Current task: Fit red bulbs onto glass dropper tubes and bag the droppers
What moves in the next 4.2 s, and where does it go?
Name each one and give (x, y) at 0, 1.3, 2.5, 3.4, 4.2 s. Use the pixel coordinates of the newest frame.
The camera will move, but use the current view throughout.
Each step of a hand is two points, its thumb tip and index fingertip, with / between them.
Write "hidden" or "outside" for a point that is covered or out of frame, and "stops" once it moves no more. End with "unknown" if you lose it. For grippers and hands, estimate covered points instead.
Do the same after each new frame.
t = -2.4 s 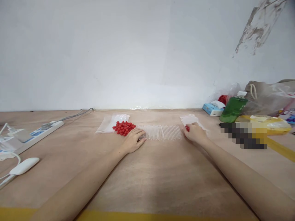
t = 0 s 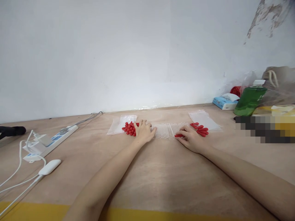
red rubber bulb: (179, 135) (179, 135) (171, 138) (173, 140) (172, 140)
glass dropper tube: hidden (156, 137) (161, 138) (164, 141) (163, 141)
left hand: (156, 128)/(152, 128) (156, 139)/(157, 137) (159, 141)/(162, 137) (156, 142)/(166, 139) (162, 143)/(164, 141)
right hand: (179, 137)/(176, 137) (178, 137)/(176, 137) (170, 140)/(166, 139) (172, 142)/(168, 142) (168, 142)/(166, 143)

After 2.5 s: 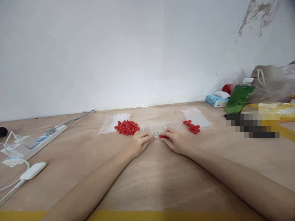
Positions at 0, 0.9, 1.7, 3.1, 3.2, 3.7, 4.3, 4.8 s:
red rubber bulb: (163, 136) (165, 139) (163, 139) (180, 120) stops
red rubber bulb: hidden hidden hidden hidden hidden (187, 117) (164, 128) (164, 136)
glass dropper tube: (154, 137) (157, 140) (155, 140) (183, 128) stops
glass dropper tube: hidden hidden hidden hidden hidden hidden (151, 130) (155, 137)
left hand: (151, 140)/(155, 136) (149, 141)/(159, 138) (154, 142)/(156, 139) (148, 133)/(147, 131) (148, 132)/(146, 131) (153, 126)/(148, 127) (151, 130)/(150, 131) (150, 138)/(153, 138)
right hand: (162, 139)/(159, 137) (164, 140)/(161, 140) (160, 141)/(159, 142) (189, 121)/(187, 123) (190, 122)/(186, 123) (189, 119)/(188, 119) (165, 130)/(161, 129) (164, 138)/(161, 137)

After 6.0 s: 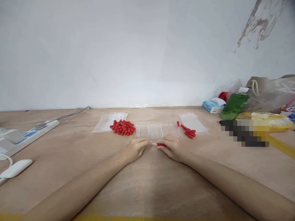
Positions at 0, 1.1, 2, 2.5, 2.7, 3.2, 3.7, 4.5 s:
red rubber bulb: (161, 145) (177, 115) (166, 125) stops
red rubber bulb: hidden hidden hidden hidden hidden (130, 123) (137, 120) (148, 140)
glass dropper tube: (153, 144) (180, 121) (173, 132) stops
glass dropper tube: hidden hidden hidden hidden hidden hidden (180, 113) (156, 141)
left hand: (146, 145)/(152, 145) (148, 139)/(146, 136) (146, 140)/(145, 138) (145, 138)/(144, 135) (136, 128)/(135, 126) (134, 126)/(135, 127) (137, 121)/(138, 121) (148, 141)/(147, 140)
right hand: (160, 146)/(157, 145) (175, 117)/(174, 116) (179, 123)/(183, 124) (178, 123)/(182, 124) (179, 123)/(183, 124) (179, 123)/(181, 124) (180, 109)/(179, 112) (161, 144)/(156, 142)

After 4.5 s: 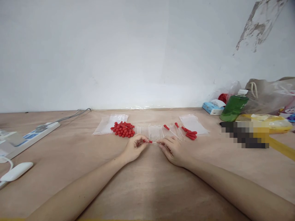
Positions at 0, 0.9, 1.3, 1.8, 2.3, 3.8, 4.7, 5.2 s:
red rubber bulb: (149, 142) (149, 146) (148, 148) (149, 147) (180, 121) (178, 124) stops
red rubber bulb: hidden hidden hidden hidden hidden hidden (134, 125) (146, 138)
glass dropper tube: (157, 143) (157, 146) (157, 148) (157, 146) (185, 126) hidden hidden hidden
left hand: (149, 143)/(148, 142) (152, 147)/(154, 147) (153, 149)/(154, 149) (153, 149)/(155, 148) (150, 145)/(152, 143) (140, 134)/(140, 130) (134, 125)/(134, 124) (149, 139)/(148, 136)
right hand: (162, 146)/(157, 144) (161, 146)/(155, 144) (160, 148)/(155, 148) (158, 148)/(155, 151) (183, 124)/(184, 127) (181, 124)/(184, 131) (168, 135)/(165, 133) (165, 140)/(163, 141)

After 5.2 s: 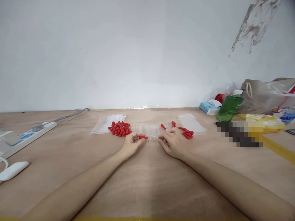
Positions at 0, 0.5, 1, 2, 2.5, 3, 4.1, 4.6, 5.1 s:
red rubber bulb: (143, 138) (146, 138) (146, 143) (157, 126) (176, 123) stops
red rubber bulb: hidden hidden hidden hidden hidden hidden hidden (130, 127) (145, 135)
glass dropper tube: (156, 139) (155, 139) (154, 142) (165, 130) (181, 129) hidden hidden hidden hidden
glass dropper tube: hidden hidden hidden hidden hidden hidden (154, 143) (154, 145) (157, 135)
left hand: (146, 139)/(145, 135) (148, 140)/(147, 136) (149, 143)/(152, 143) (147, 143)/(148, 134) (148, 146)/(151, 140) (149, 147)/(152, 142) (131, 129)/(130, 129) (134, 129)/(132, 133) (144, 137)/(144, 135)
right hand: (161, 140)/(160, 140) (160, 141)/(159, 141) (159, 143)/(156, 144) (167, 131)/(168, 136) (179, 127)/(182, 131) (178, 130)/(180, 133) (161, 144)/(164, 146) (158, 145)/(160, 148) (163, 137)/(159, 132)

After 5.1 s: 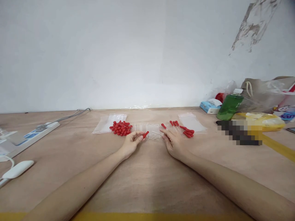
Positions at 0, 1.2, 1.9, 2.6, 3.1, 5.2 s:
red rubber bulb: (163, 126) (163, 126) (163, 126) (163, 126) (163, 126) (171, 124)
red rubber bulb: (146, 134) (145, 143) (145, 148) (176, 122) stops
glass dropper tube: (170, 132) (170, 132) (170, 132) (170, 132) (170, 132) (176, 131)
glass dropper tube: (158, 134) (155, 143) (154, 147) (180, 127) hidden hidden
left hand: (146, 136)/(145, 134) (149, 144)/(150, 144) (151, 149)/(152, 150) (148, 147)/(150, 137) (148, 147)/(151, 142) (140, 137)/(139, 138)
right hand: (164, 136)/(159, 131) (160, 143)/(156, 144) (157, 147)/(155, 151) (177, 125)/(182, 130) (176, 126)/(180, 131) (176, 125)/(179, 130)

